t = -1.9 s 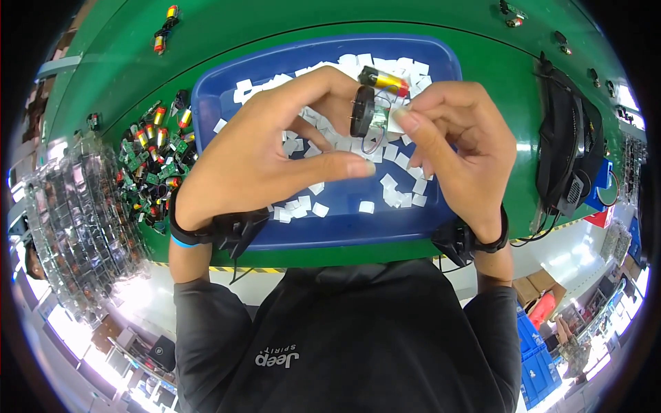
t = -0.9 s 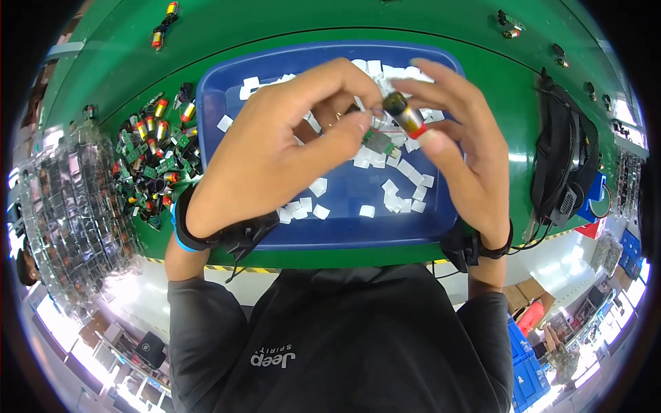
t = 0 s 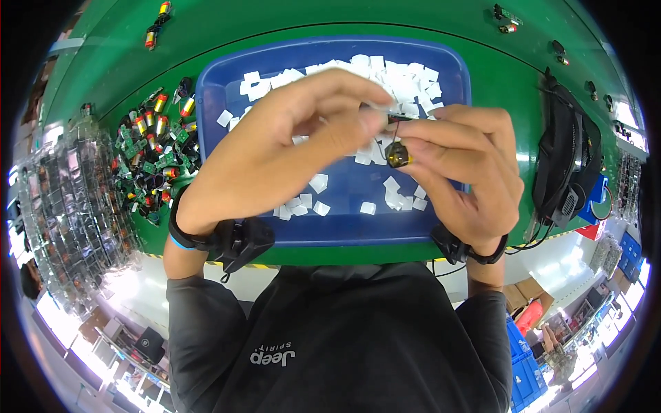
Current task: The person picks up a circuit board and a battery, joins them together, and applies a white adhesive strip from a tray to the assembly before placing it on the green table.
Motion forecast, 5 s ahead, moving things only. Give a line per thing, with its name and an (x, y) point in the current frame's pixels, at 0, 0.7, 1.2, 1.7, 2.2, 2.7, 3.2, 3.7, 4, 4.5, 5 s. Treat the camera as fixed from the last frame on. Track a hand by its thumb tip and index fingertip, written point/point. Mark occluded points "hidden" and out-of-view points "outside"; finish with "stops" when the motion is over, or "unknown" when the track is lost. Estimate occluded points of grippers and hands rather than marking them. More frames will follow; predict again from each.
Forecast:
circuit board with battery: (395, 138) (399, 133) (414, 130) (406, 120) outside stops
circuit board with battery: hidden hidden outside outside outside (377, 27) (370, 68) (395, 95) (394, 107) (393, 104) (400, 125)
left hand: (363, 121)/(381, 114) (389, 154)/(401, 107) (395, 150)/(406, 90) (383, 134)/(400, 102) outside outside (337, 74)/(365, 30) (357, 118)/(395, 96) (371, 133)/(379, 115) (370, 132)/(366, 105) (368, 132)/(369, 116)
right hand: (399, 160)/(417, 148) (421, 153)/(421, 126) (401, 161)/(416, 136) (407, 137)/(396, 126) (360, 353)/(389, 376) (335, 276)/(358, 283) (386, 162)/(417, 145) (411, 134)/(419, 118) (416, 145)/(422, 133) (431, 111)/(435, 84) (401, 145)/(414, 110)

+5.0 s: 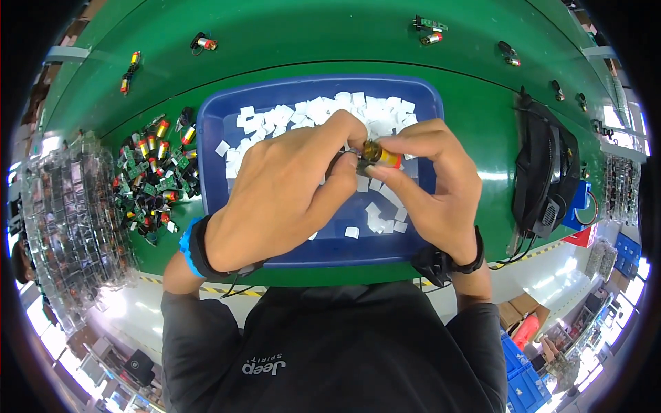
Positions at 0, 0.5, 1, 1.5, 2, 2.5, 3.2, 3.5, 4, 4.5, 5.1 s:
circuit board with battery: (372, 157) (376, 161) (368, 171) (352, 170) (340, 181) (339, 172) (344, 171) (350, 176) (376, 153) (387, 173) (249, 50)
left hand: (348, 163)/(349, 149) (350, 170)/(354, 159) (334, 159)/(341, 170) (345, 135)/(364, 151) (352, 141)/(367, 153) (351, 172)/(371, 158) (357, 189)/(365, 153) (369, 199)/(375, 163) (368, 173)/(376, 135) (370, 187)/(369, 145) (314, 20)/(304, 4)
right hand: (378, 174)/(387, 143) (385, 175)/(395, 147) (380, 181)/(384, 155) (378, 190)/(374, 161) (382, 188)/(359, 167) (385, 194)/(375, 166) (393, 185)/(399, 172) (389, 184)/(396, 175) (398, 194)/(412, 168) (390, 188)/(385, 171) (366, 179)/(358, 160)

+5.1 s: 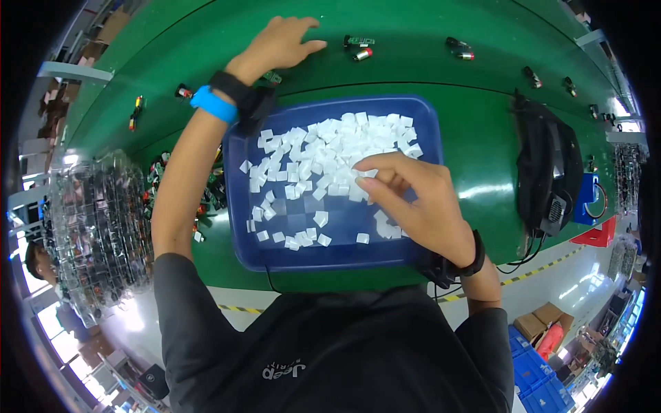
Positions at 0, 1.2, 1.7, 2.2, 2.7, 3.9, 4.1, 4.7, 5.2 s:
circuit board with battery: (359, 47) (373, 144) (371, 174) (378, 151) (366, 157) (362, 156) (365, 152) (370, 157) (372, 160)
white adhesive square: (366, 173) hidden hidden hidden hidden hidden (385, 168) (386, 172) hidden
left hand: (323, 49)/(313, 34) (366, 115)/(351, 127) (373, 131)/(354, 148) (351, 171)/(366, 145) (344, 165)/(360, 145) (343, 167)/(357, 158) (353, 178)/(362, 155) (363, 187)/(362, 165) (358, 172)/(359, 158)
right hand: (371, 184)/(363, 167) (389, 152)/(384, 151) (383, 176)/(375, 167) (385, 169)/(390, 155) (382, 175)/(382, 158) (385, 192)/(371, 165) (388, 185)/(388, 158) (392, 166)/(395, 156) (400, 158)/(397, 134)

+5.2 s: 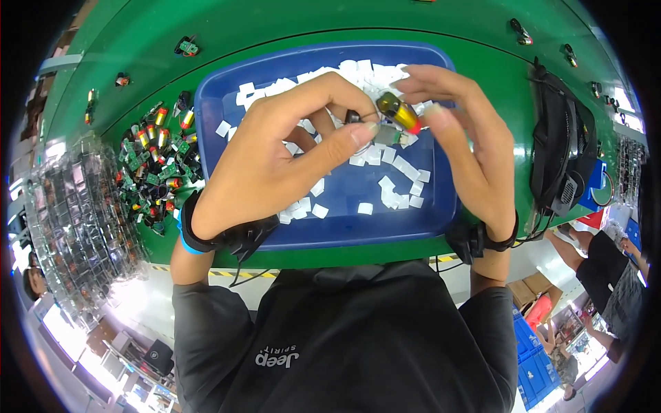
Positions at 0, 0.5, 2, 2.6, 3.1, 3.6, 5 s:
circuit board with battery: (388, 122) (382, 132) (333, 162) (353, 130) (371, 138) (382, 119) hidden
left hand: (363, 134)/(364, 116) (362, 133)/(363, 127) (332, 111)/(342, 129) (346, 145)/(365, 118) (365, 161)/(381, 119) (375, 143)/(386, 101) outside
right hand: (416, 117)/(414, 87) (396, 146)/(402, 117) (370, 185)/(375, 167) (394, 166)/(391, 151) (405, 158)/(401, 132) (425, 153)/(444, 132) (394, 142)/(371, 124)

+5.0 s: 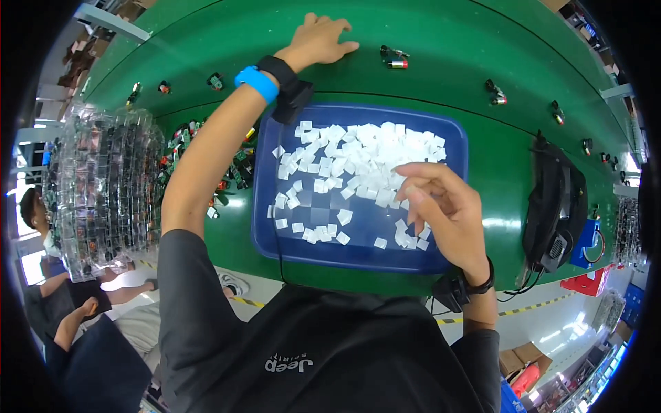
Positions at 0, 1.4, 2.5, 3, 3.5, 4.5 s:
circuit board with battery: (395, 58) (446, 154) (398, 168) (398, 173) (401, 185) (403, 177)
left hand: (356, 42)/(347, 32) (401, 171)/(407, 149) (395, 183)/(388, 176) (388, 192)/(389, 161) (385, 182)/(385, 161) (386, 178)/(402, 159)
right hand: (415, 187)/(400, 173) (444, 172)/(429, 162) (420, 191)/(426, 185) (432, 167)/(436, 144) (409, 192)/(420, 169) (419, 195)/(415, 173)

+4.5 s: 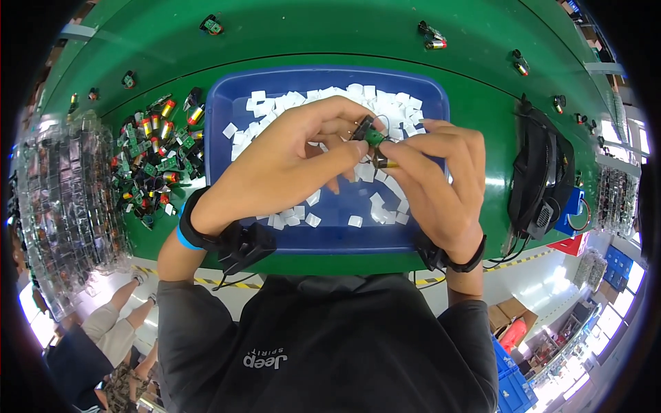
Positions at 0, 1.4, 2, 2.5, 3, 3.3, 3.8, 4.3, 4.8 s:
circuit board with battery: (376, 145) (390, 139) (380, 148) (353, 164) (319, 16) (314, 15) (298, 11) stops
circuit board with battery: (432, 36) (432, 36) (432, 36) (432, 36) (432, 36) (396, 31) (415, 110) (385, 128) (405, 133)
white adhesive square: hidden hidden hidden hidden hidden hidden (419, 134) (412, 141) (405, 149)
left hand: (357, 152)/(376, 128) (381, 155)/(390, 109) (368, 165)/(376, 128) (363, 184)/(372, 160) (336, 18)/(320, 23) (384, 15)/(373, 1) (379, 115)/(413, 79) (358, 142)/(392, 110) (387, 147)/(390, 139)
right hand: (398, 169)/(392, 145) (393, 167)/(401, 147) (390, 165)/(411, 140) (369, 187)/(376, 169) (376, 163)/(388, 128) (368, 175)/(371, 154) (407, 140)/(424, 123) (393, 155)/(381, 138) (406, 162)/(382, 158)

